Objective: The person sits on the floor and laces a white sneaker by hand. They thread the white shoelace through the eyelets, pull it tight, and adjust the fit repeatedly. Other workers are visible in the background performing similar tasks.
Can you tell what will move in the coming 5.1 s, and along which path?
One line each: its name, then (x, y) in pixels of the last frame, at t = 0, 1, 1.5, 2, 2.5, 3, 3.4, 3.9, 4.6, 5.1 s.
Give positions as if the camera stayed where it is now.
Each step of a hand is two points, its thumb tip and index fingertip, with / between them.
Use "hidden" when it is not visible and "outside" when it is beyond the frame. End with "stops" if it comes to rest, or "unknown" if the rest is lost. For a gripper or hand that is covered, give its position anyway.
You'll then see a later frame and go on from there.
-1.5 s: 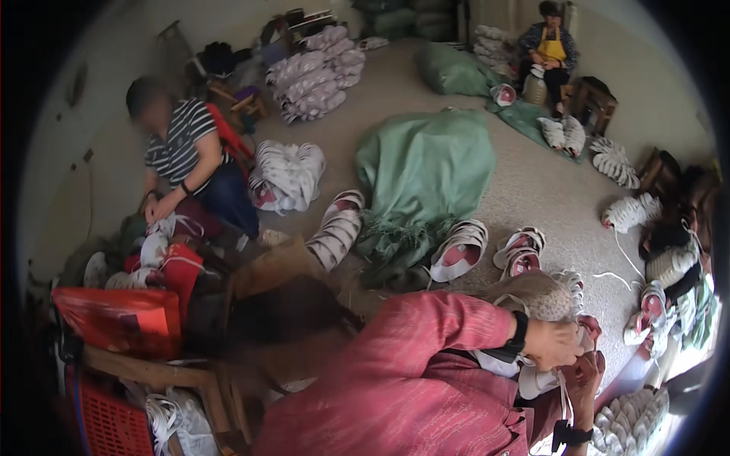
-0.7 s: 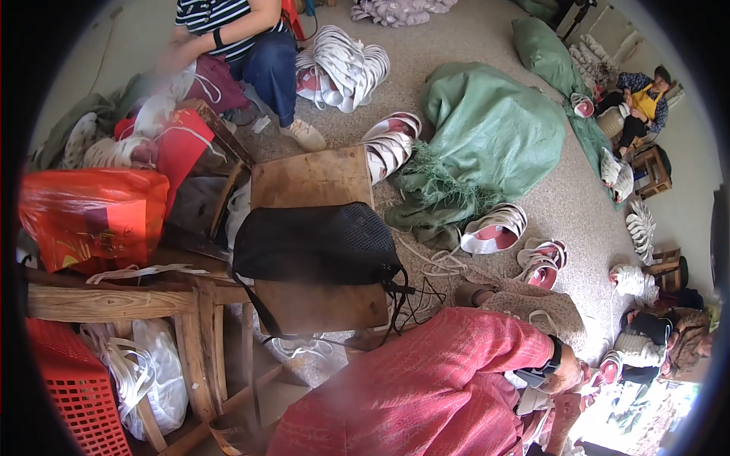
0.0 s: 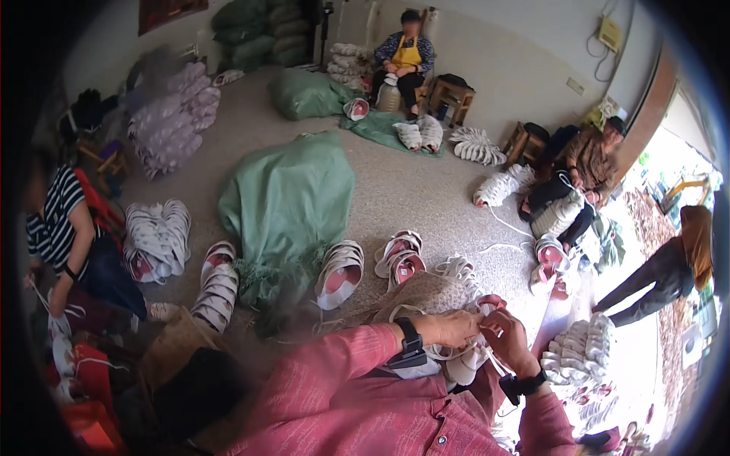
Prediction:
white shoelace: (484, 349) (482, 352) (478, 353) (492, 356) (477, 331) (478, 321) (469, 320) (470, 346) (478, 326) (491, 345)
left hand: (463, 343)/(471, 335) (467, 343)/(468, 335) (464, 346)/(464, 336) (493, 333)/(488, 329) (477, 344)/(479, 338) (479, 343)/(481, 339) (487, 282)/(485, 287) (475, 347)/(479, 343) (501, 306)/(502, 304) (476, 360)/(479, 359)
right hand: (483, 334)/(487, 328) (475, 343)/(478, 338) (483, 330)/(486, 327) (536, 315)/(533, 315) (485, 360)/(488, 345) (481, 357)/(484, 345) (469, 354)/(474, 335) (479, 351)/(482, 343) (478, 351)/(484, 340) (498, 322)/(487, 322)

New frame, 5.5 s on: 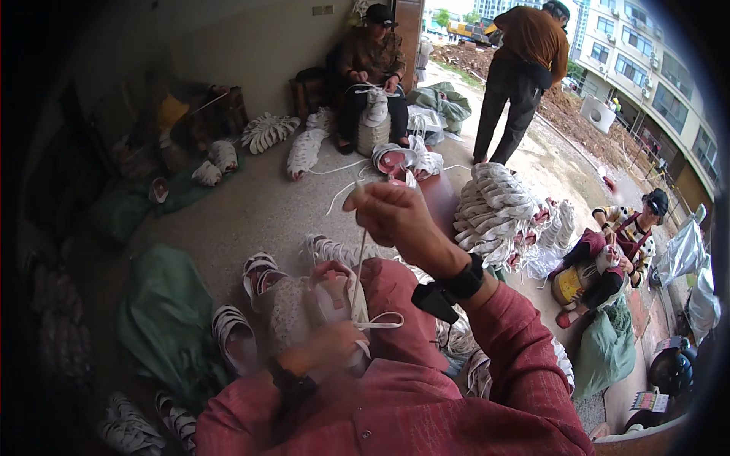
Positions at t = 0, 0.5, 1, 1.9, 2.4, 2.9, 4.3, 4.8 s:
white shoelace: (359, 299) (339, 327) (343, 324) (344, 324) (342, 312) (377, 246) (358, 285) (351, 286)
left hand: (360, 344)/(364, 344) (314, 240)/(324, 238) (321, 267)/(329, 240) (324, 277)/(327, 271) (367, 365)/(363, 351) (370, 373)/(362, 356) (351, 251)/(349, 264) (330, 218)/(332, 239)
right hand: (361, 202)/(351, 217) (343, 216)/(335, 219) (330, 255)/(328, 255) (332, 268)/(328, 265) (332, 209)/(332, 225) (446, 52)/(438, 47) (359, 352)/(340, 347) (357, 354)/(342, 347)

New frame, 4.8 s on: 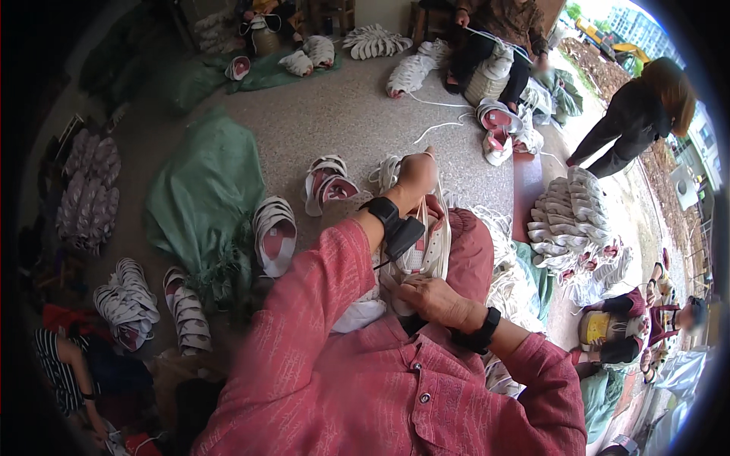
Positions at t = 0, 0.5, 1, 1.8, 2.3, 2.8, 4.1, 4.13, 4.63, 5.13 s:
white sneaker with pink lining: (419, 255) (417, 258) (414, 258) (411, 261) (411, 266) (436, 270) (422, 259) (422, 258) (413, 259) (410, 260)
white shoelace: (431, 228) (526, 166) (610, 141) (555, 150) (548, 160) (555, 176) (425, 250) stops
left hand: (432, 147)/(427, 169) (463, 191)/(460, 207) (431, 277)/(448, 249) (421, 229)/(437, 219) (439, 241)/(439, 241) (427, 259)/(445, 241) (379, 249)/(390, 226) (386, 254)/(400, 225) (398, 278)/(426, 216) (400, 272)/(427, 213)

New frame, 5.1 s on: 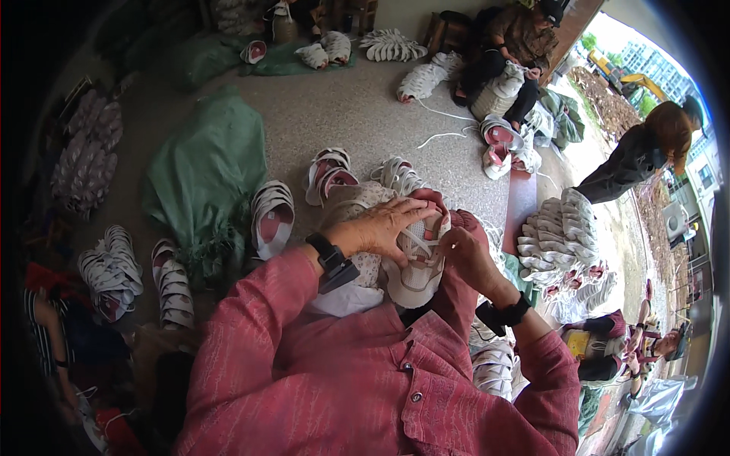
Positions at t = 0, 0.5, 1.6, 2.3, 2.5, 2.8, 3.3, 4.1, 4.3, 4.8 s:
white shoelace: (425, 244) (432, 245) (421, 242) (420, 243) (419, 240) (422, 235) (424, 238) (418, 234) stops
left hand: (401, 264)/(435, 211) (397, 262)/(433, 211) (401, 261)/(435, 212) (412, 236)/(411, 226) (412, 224)/(415, 213) (396, 243)/(420, 210) (401, 251)/(425, 211) (401, 248)/(426, 207) (398, 252)/(410, 233) (402, 259)/(404, 256)
right hand: (443, 252)/(442, 248) (438, 267)/(433, 258) (442, 242)/(438, 234) (444, 258)/(429, 238) (443, 259)/(432, 237) (420, 262)/(421, 252) (412, 261)/(415, 256) (420, 256)/(417, 250) (421, 256)/(418, 248) (416, 248)/(416, 242)

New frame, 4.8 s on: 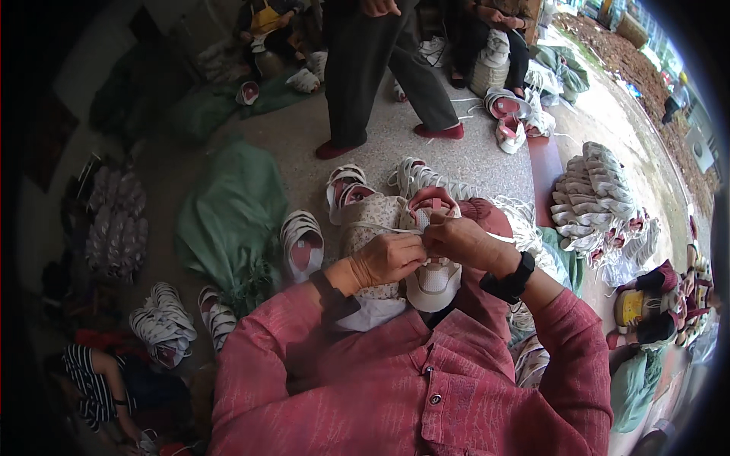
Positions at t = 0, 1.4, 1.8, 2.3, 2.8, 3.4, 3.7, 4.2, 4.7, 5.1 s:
white shoelace: (424, 234) (423, 234) (437, 238) (438, 239) (441, 250) (424, 251) (435, 250) (439, 251) stops
left hand: (418, 263)/(419, 259) (412, 270)/(399, 268) (424, 245)/(428, 226) (421, 245)/(407, 242) (338, 229)/(340, 246) (229, 245)/(234, 238) (303, 236)/(300, 231) (437, 244)/(436, 238) (439, 249)/(441, 245) (436, 249)/(439, 245)
right hand: (431, 249)/(431, 242) (430, 248)/(429, 230) (477, 221)/(471, 213) (475, 246)/(473, 237) (582, 220)/(578, 225) (617, 249)/(614, 244) (610, 258)/(607, 251) (462, 255)/(462, 255) (456, 260)/(456, 262) (449, 256)/(451, 261)

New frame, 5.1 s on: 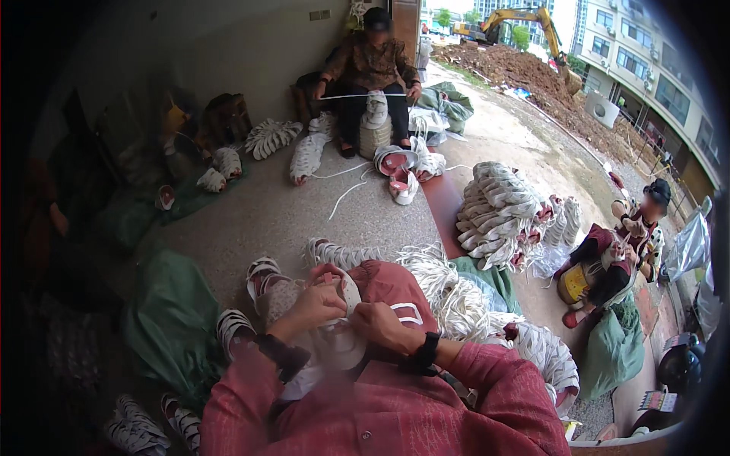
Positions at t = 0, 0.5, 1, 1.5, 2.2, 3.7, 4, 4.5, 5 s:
white shoelace: (348, 319) (350, 321) (359, 321) (347, 317) (303, 291) (330, 311) (344, 319) (354, 315) (350, 317)
left hand: (342, 315)/(344, 311) (346, 316)/(347, 309) (345, 312)/(342, 308) (341, 312)/(341, 307) (198, 230)/(195, 232) (306, 319)/(306, 309) (332, 322)/(338, 311) (341, 329)/(340, 318) (338, 313)/(336, 301)
right hand: (354, 318)/(359, 321) (354, 314)/(342, 293) (361, 320)/(350, 313) (359, 310)/(356, 305) (357, 315)/(354, 308) (371, 310)/(360, 306) (365, 315)/(361, 317) (374, 308)/(371, 308) (374, 301)/(365, 313)

